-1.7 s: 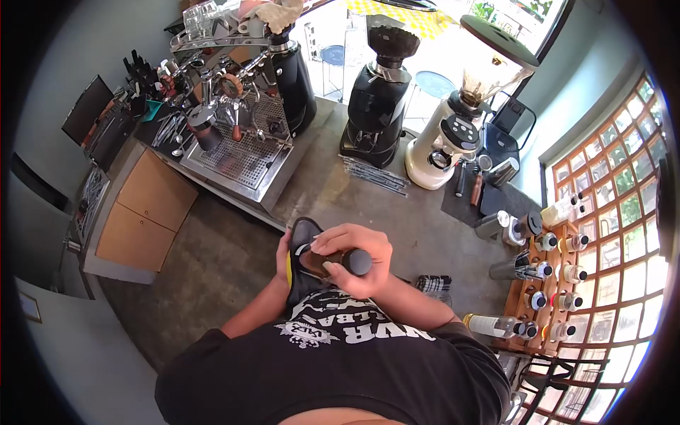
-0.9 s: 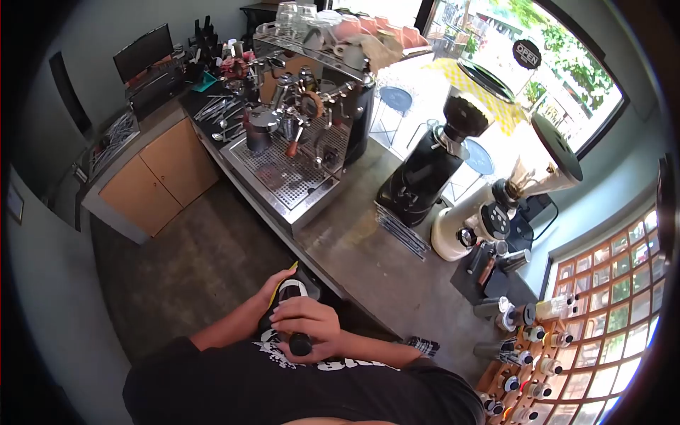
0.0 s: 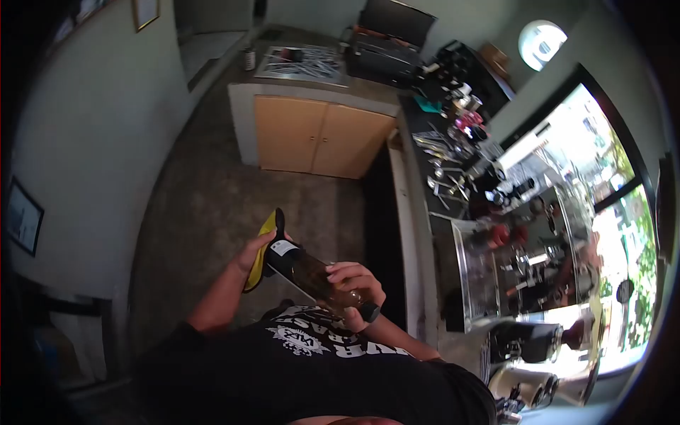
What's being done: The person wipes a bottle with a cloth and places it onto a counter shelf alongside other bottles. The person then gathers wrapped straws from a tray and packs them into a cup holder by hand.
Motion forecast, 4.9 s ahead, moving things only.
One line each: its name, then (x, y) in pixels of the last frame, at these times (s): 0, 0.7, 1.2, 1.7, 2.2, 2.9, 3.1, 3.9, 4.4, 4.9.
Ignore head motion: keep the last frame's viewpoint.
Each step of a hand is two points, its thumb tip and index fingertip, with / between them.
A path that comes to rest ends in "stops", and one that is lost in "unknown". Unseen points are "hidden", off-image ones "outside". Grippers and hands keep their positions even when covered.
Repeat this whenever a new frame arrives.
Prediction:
amber syrup bottle with white label: (317, 278) (259, 180) (245, 134) (191, 100) (182, 94) (201, 50) (206, 47) (211, 36) (234, 25) (245, 22)
gray and yellow cloth: (263, 250) (233, 203) (225, 148) (180, 114) (174, 110) (192, 65) (196, 63) (204, 47) (227, 36) (241, 31)
left hand: (273, 230)/(289, 238) (222, 182)/(243, 179) (212, 142)/(230, 140) (168, 108)/(188, 109) (169, 104)/(181, 104) (188, 60)/(197, 61) (194, 57)/(202, 58) (207, 42)/(211, 44) (230, 31)/(234, 34) (244, 28)/(247, 30)
right hand: (343, 311)/(341, 287) (264, 189)/(251, 155) (239, 127)/(225, 105) (182, 95)/(179, 79) (171, 87)/(172, 76) (192, 43)/(195, 35) (196, 39)/(202, 32) (202, 27)/(211, 21) (226, 16)/(236, 13) (237, 13)/(246, 10)

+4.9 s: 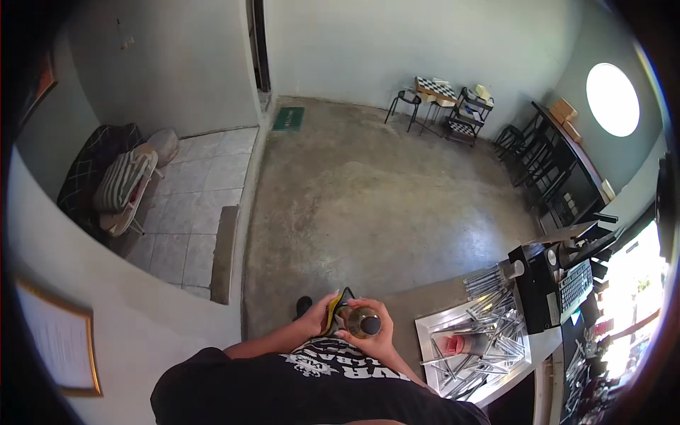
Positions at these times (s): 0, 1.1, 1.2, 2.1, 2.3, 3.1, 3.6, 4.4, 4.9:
amber syrup bottle with white label: (359, 320) (414, 136) (423, 130) (466, 128) (485, 135) (527, 142) (556, 150) (589, 199) (601, 208)
gray and yellow cloth: (337, 309) (394, 137) (405, 133) (459, 132) (478, 136) (518, 147) (549, 169) (583, 199) (592, 207)
left hand: (336, 293)/(350, 300) (388, 122)/(406, 135) (400, 119)/(416, 132) (461, 127)/(462, 137) (482, 130)/(483, 144) (520, 139)/(524, 151) (556, 151)/(554, 163) (585, 194)/(584, 204) (599, 209)/(597, 218)
right hand: (338, 332)/(358, 302) (407, 124)/(422, 111) (417, 116)/(431, 104) (463, 113)/(474, 115) (481, 123)/(491, 127) (528, 130)/(534, 128) (556, 141)/(562, 143) (594, 189)/(599, 197) (605, 199)/(608, 205)

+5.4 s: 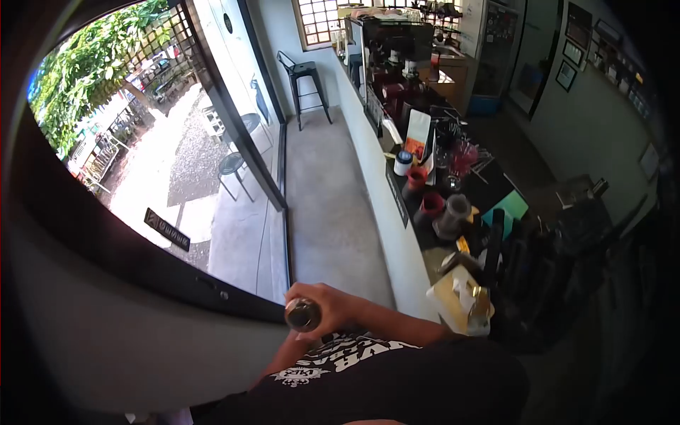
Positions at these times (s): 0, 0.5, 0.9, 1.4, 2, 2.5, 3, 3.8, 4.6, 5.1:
amber syrup bottle with white label: (303, 314) (307, 212) (312, 150) (314, 116) (301, 94) (301, 77) (321, 65) (324, 49) (326, 44) (325, 43)
gray and yellow cloth: (319, 335) (307, 228) (294, 153) (302, 115) (294, 92) (290, 77) (306, 66) (313, 50) (312, 45) (309, 43)
left hand: (280, 293)/(316, 284) (277, 194)/(306, 192) (282, 132)/(305, 139) (293, 101)/(313, 109) (285, 86)/(299, 88) (287, 73)/(293, 74) (300, 63)/(304, 64) (313, 47)/(320, 49) (314, 45)/(313, 43) (315, 44)/(311, 41)
right hand: (302, 336)/(292, 304) (299, 198)/(291, 178) (293, 131)/(294, 115) (302, 93)/(301, 86) (296, 73)/(295, 69) (294, 59)/(297, 54) (313, 49)/(318, 49) (317, 31)/(322, 32) (325, 28)/(328, 29) (326, 27)/(328, 29)

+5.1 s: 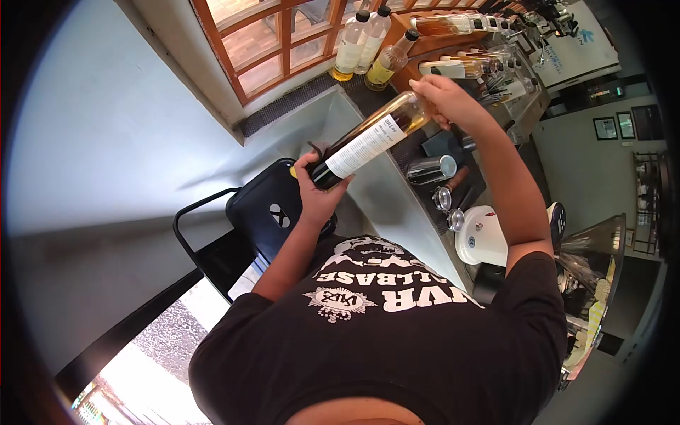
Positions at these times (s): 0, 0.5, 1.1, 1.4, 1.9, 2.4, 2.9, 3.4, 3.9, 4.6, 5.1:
amber syrup bottle with white label: (372, 140) (375, 86) (373, 63) (371, 62) (370, 65) (372, 67) (372, 67) (372, 67) (372, 67) hidden hidden
gray and yellow cloth: (312, 170) (320, 203) (317, 216) (319, 216) (318, 216) (321, 212) (325, 209) (410, 300) (433, 336) (469, 350) (461, 392)
left hand: (349, 178)/(315, 153) (306, 178)/(286, 170) (297, 210)/(286, 202) (298, 210)/(287, 202) (301, 211)/(287, 203) (306, 217)/(292, 205) (312, 217)/(303, 211) (401, 306)/(399, 296) (429, 340)/(430, 330) (466, 353)/(466, 346) (460, 394)/(462, 388)
right hand: (412, 83)/(420, 98) (381, 39)/(392, 35) (373, 40)/(382, 31) (370, 39)/(382, 30) (372, 40)/(388, 24) (383, 181)/(425, 151) outside/(525, 416) outside outside outside outside

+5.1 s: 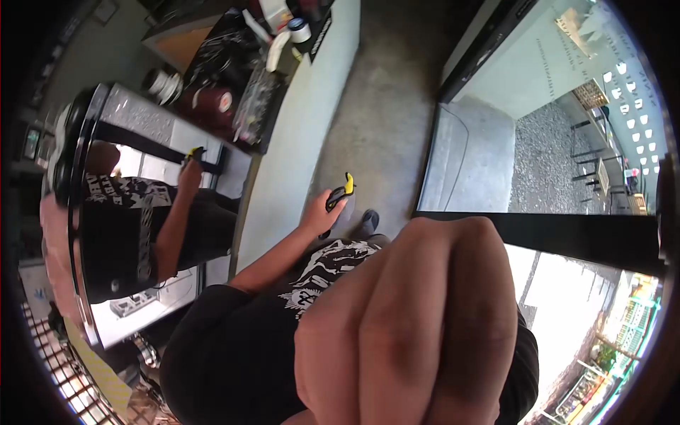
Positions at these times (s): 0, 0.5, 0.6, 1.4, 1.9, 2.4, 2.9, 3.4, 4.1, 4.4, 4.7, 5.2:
gray and yellow cloth: (340, 195) (378, 86) (384, 55) outside outside outside outside outside outside outside outside outside
left hand: (344, 201)/(333, 198) (381, 92)/(374, 93) (387, 61)/(382, 61) outside outside outside outside outside outside outside outside outside
right hand: (468, 407)/(426, 405) outside outside outside outside outside outside outside outside outside outside outside

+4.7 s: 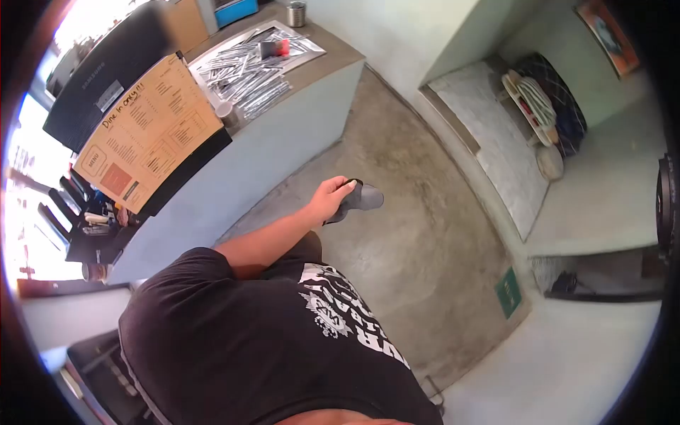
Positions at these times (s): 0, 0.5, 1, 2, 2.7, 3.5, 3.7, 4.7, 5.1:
gray and yellow cloth: (357, 199) (379, 96) (424, 47) outside outside outside outside outside (168, 5)
left hand: (351, 183)/(352, 191) (385, 81)/(384, 88) (418, 28)/(418, 34) outside outside outside outside outside outside/(170, 1)
right hand: (375, 304)/(368, 307) (416, 176)/(411, 178) (450, 121)/(443, 122) (424, 66)/(422, 72) (381, 6)/(379, 10) outside outside outside (173, 2)/(170, 3)

